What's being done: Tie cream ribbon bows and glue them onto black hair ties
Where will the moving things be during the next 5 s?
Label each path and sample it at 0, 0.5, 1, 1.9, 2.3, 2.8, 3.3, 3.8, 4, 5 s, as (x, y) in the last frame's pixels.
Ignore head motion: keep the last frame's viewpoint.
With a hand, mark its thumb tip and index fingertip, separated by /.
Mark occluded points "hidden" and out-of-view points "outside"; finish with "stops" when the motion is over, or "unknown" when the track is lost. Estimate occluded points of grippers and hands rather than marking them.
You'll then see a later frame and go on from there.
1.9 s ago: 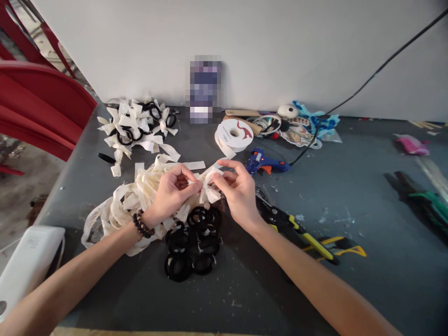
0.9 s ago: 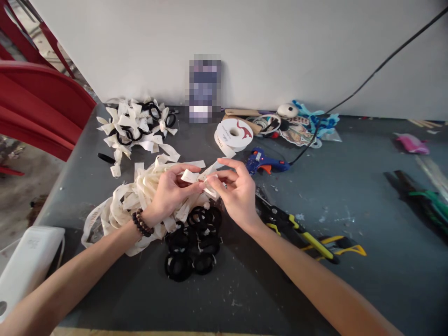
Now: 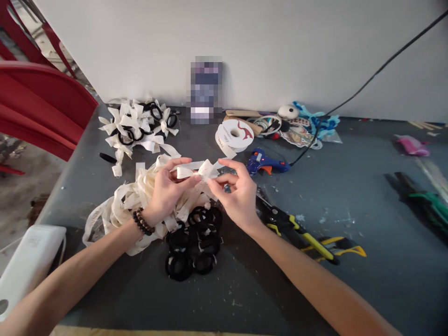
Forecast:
cream ribbon bow: (199, 173) (199, 172) (201, 178) (200, 184) (204, 181) (200, 176) (203, 178) (201, 174) (199, 173) (203, 174)
left hand: (202, 178)/(192, 163) (201, 177)/(190, 162) (205, 182)/(196, 170) (199, 177)/(200, 170) (209, 187)/(201, 170) (195, 172)/(189, 161) (208, 183)/(197, 166) (205, 180)/(194, 161) (185, 160)/(190, 160) (198, 172)/(195, 162)
right hand: (210, 181)/(218, 163) (212, 184)/(218, 165) (203, 183)/(206, 180) (202, 186)/(203, 191) (205, 184)/(208, 190) (204, 183)/(206, 176) (209, 178)/(209, 180) (212, 176)/(215, 165) (207, 182)/(215, 163) (259, 148)/(248, 153)

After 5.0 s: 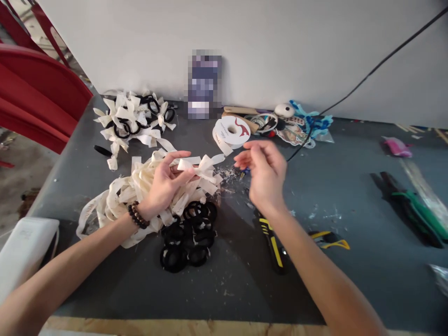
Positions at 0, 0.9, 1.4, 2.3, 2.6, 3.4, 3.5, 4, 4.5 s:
cream ribbon bow: (199, 170) (209, 190) (210, 192) (214, 197) (213, 195) (203, 182) (202, 182) (203, 182) (212, 194)
blue hot glue gun: (246, 169) (257, 162) (260, 159) (233, 169) (250, 152) (253, 165) stops
black hair tie: hidden hidden hidden hidden hidden hidden hidden (217, 222) (231, 183)
left hand: (195, 168)/(191, 158) (198, 194)/(205, 201) (198, 194)/(206, 200) (199, 202)/(208, 207) (198, 200)/(207, 207) (178, 186)/(196, 184) (177, 187)/(195, 183) (179, 186)/(196, 185) (194, 194)/(207, 202)
right hand: (254, 145)/(244, 150) (261, 168)/(269, 164) (265, 168)/(274, 167) (244, 176)/(249, 172) (258, 161)/(263, 157) (222, 215)/(229, 222) (210, 212)/(218, 214) (213, 208)/(211, 214) (226, 175)/(224, 174)

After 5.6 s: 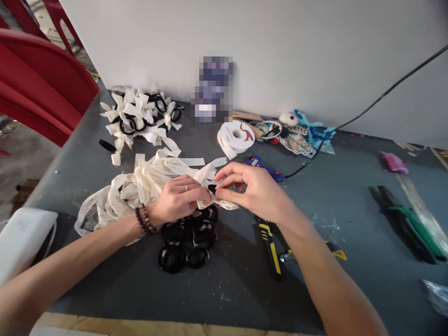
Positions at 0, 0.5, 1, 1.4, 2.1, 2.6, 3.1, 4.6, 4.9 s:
cream ribbon bow: (214, 197) (213, 197) (212, 198) (210, 197) (207, 196) (205, 197) (205, 197) (208, 193) (208, 186)
left hand: (194, 193)/(209, 202) (194, 191)/(209, 201) (197, 190)/(208, 199) (199, 190)/(206, 197) (196, 192)/(205, 194) (193, 194)/(204, 197) (193, 194)/(204, 196) (197, 190)/(210, 187) (203, 189)/(205, 174)
right hand: (214, 193)/(215, 185) (215, 194)/(215, 186) (216, 197)/(213, 187) (211, 198)/(212, 189) (205, 199)/(208, 186) (203, 200)/(207, 187) (204, 200)/(207, 189) (207, 194)/(205, 189) (211, 186)/(203, 178)

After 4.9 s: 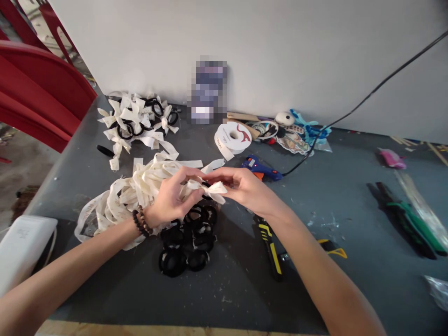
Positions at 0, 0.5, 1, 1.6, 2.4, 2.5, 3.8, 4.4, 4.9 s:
cream ribbon bow: (206, 189) (200, 175) (198, 175) (210, 165) (208, 166) (207, 167) hidden hidden hidden
black hair tie: (206, 188) (200, 187) (199, 187) (204, 175) (204, 178) (201, 178) hidden hidden hidden
left hand: (201, 192)/(202, 177) (198, 175)/(192, 170) (190, 164)/(187, 175) (193, 168)/(194, 167) (200, 176)/(195, 175) (196, 172)/(190, 172) (168, 155)/(157, 97) (177, 193)/(174, 201) (183, 200)/(180, 209)
right hand: (209, 189)/(201, 181) (206, 196)/(200, 183) (205, 189)/(199, 184) (209, 178)/(210, 175) (208, 181)/(208, 179) (206, 182)/(207, 183) (198, 193)/(198, 195) (199, 193)/(191, 189) (193, 199)/(189, 197)

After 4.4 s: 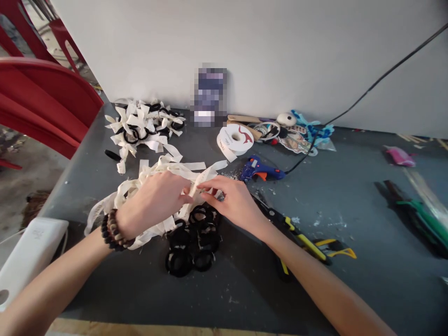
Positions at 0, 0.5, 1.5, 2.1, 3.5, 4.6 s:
cream ribbon strip: (197, 185) (196, 187) (197, 183) (199, 181) (199, 200) (195, 203)
left hand: (183, 195)/(179, 202) (189, 201)/(185, 210) (183, 187)/(181, 193) (168, 169)/(158, 185) (185, 194)/(183, 206) (173, 198)/(173, 203)
right hand: (203, 194)/(196, 191) (198, 200)/(194, 198) (215, 184)/(216, 189) (222, 188)/(226, 191) (209, 205)/(212, 212) (216, 208)/(218, 215)

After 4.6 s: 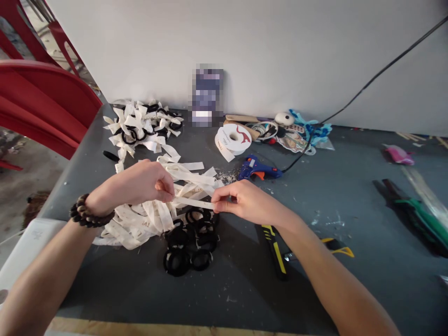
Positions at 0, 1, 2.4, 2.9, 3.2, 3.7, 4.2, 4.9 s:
cream ribbon strip: (193, 203) (191, 200) (184, 254) (203, 266) (199, 262) (199, 193) (198, 192) (208, 183)
left hand: (171, 198)/(171, 203) (162, 196)/(161, 199) (154, 300)/(134, 294) (146, 324)/(147, 281) (156, 317)/(164, 276) (198, 205)/(196, 204) (198, 212)/(184, 200) (212, 192)/(202, 187)
right hand: (213, 208)/(216, 215) (216, 208)/(221, 213) (216, 226)/(217, 231) (249, 302)/(253, 289) (255, 315)/(248, 291) (206, 203)/(207, 200) (215, 196)/(216, 190) (211, 182)/(214, 183)

